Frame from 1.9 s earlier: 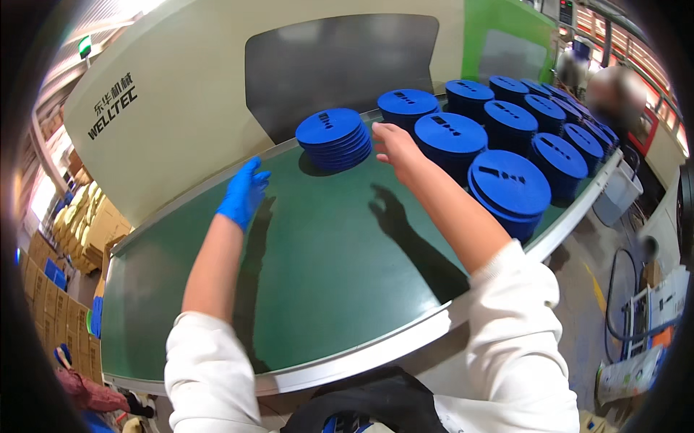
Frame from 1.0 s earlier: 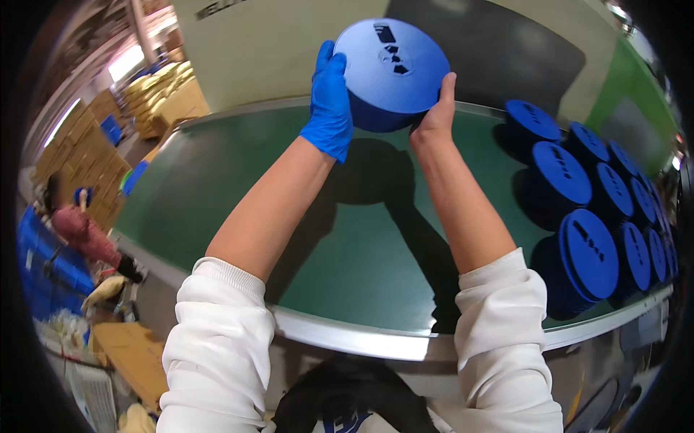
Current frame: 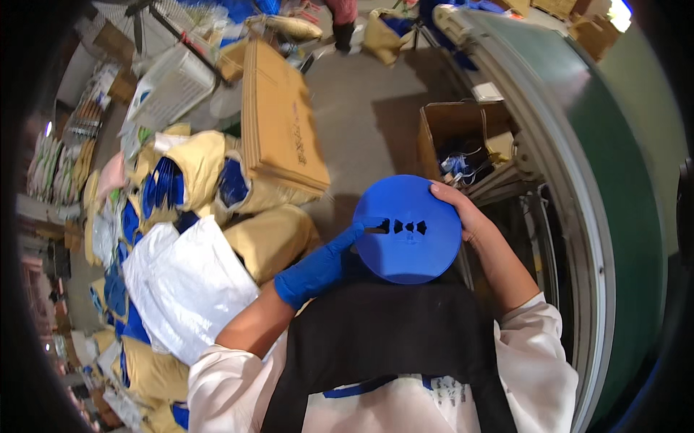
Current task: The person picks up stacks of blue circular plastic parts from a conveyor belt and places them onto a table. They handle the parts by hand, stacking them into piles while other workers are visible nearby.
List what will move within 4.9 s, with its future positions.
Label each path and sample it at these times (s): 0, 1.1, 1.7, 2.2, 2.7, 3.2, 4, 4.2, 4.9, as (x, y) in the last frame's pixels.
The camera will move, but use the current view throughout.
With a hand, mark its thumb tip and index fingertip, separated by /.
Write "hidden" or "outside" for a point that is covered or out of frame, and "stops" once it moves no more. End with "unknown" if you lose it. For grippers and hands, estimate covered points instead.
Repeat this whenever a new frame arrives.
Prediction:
stack of blue plastic discs: (407, 229) (312, 52) outside outside outside outside outside outside outside
left hand: (360, 224)/(383, 224) (298, 60)/(302, 61) (302, 1)/(305, 3) outside outside outside outside outside outside
right hand: (435, 180)/(415, 182) (341, 2)/(330, 14) outside outside outside outside outside outside outside

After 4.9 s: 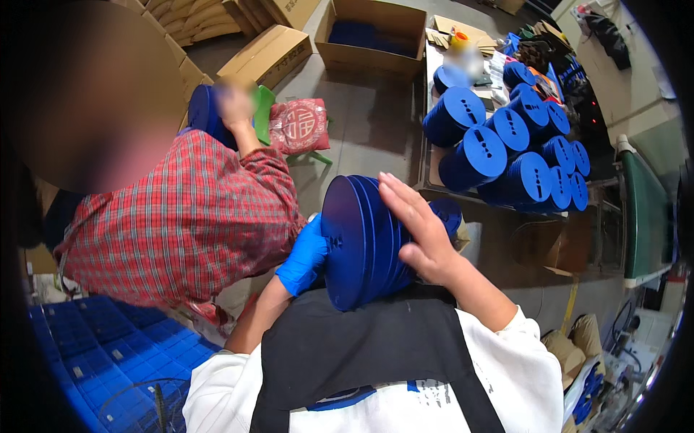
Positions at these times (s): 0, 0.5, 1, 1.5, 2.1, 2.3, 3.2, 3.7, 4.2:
stack of blue plastic discs: (369, 240) (387, 250) (381, 229) (324, 196) (292, 120) (290, 110) (339, 53) (372, 39) (371, 31)
left hand: (338, 228)/(346, 219) (354, 231)/(364, 219) (330, 195)/(342, 184) (307, 211)/(306, 197) (280, 154)/(281, 146) (278, 146)/(278, 138) (312, 73)/(313, 71) (340, 49)/(344, 47) (346, 48)/(348, 44)
right hand: (398, 257)/(379, 193) (466, 250)/(454, 215) (428, 273)/(442, 217) (396, 196)/(401, 171) (333, 92)/(329, 72) (327, 78)/(320, 61) (380, 40)/(376, 26) (413, 35)/(414, 28) (407, 22)/(407, 11)

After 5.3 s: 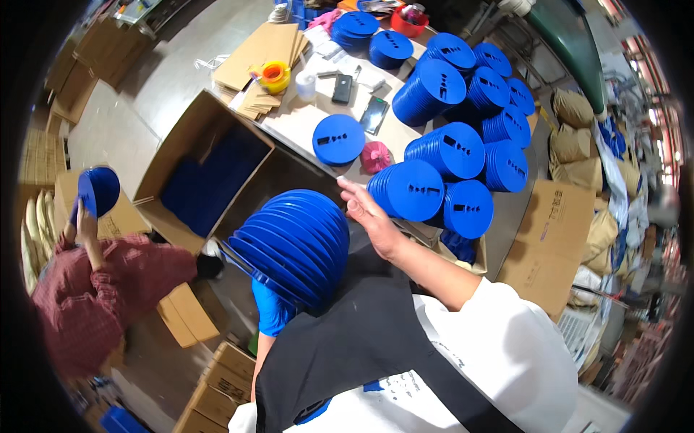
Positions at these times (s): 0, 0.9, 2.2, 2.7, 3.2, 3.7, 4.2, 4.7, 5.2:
stack of blue plastic discs: (291, 249) (380, 190) (403, 216) (404, 223) (401, 226) (401, 222) (400, 225) (464, 187) (464, 187)
left hand: (265, 261)/(273, 248) (364, 160)/(355, 154) (396, 172)/(387, 173) (389, 155)/(391, 165) (389, 172)/(392, 178) (389, 165)/(394, 176) (395, 164)/(402, 178) (385, 169)/(386, 173) (308, 187)/(312, 187)
right hand: (349, 200)/(338, 183) (441, 197)/(422, 181) (432, 228)/(423, 215) (431, 226)/(420, 213) unknown

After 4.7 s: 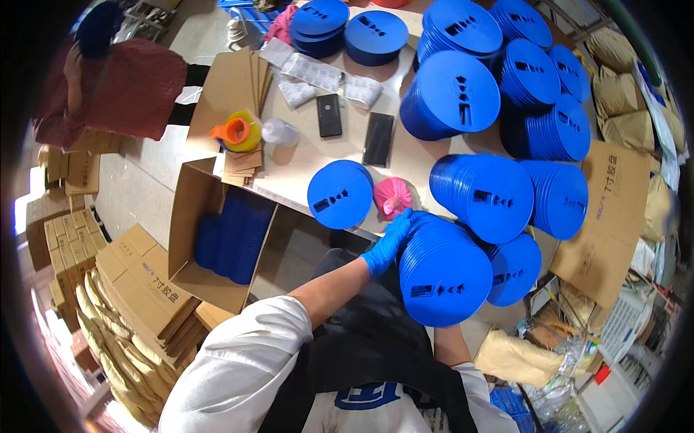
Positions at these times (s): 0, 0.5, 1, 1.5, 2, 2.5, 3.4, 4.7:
long strip of white printed labels: (331, 79) (331, 79) (331, 79) (335, 79) (334, 81) (320, 73) (122, 275) (146, 353)
left hand: (407, 218)/(412, 213) (320, 262)/(327, 251) (262, 290)/(267, 283) (278, 315)/(284, 310) (273, 301)/(278, 297) (267, 296)/(272, 291) (89, 221)/(101, 181) (153, 337)/(136, 302)

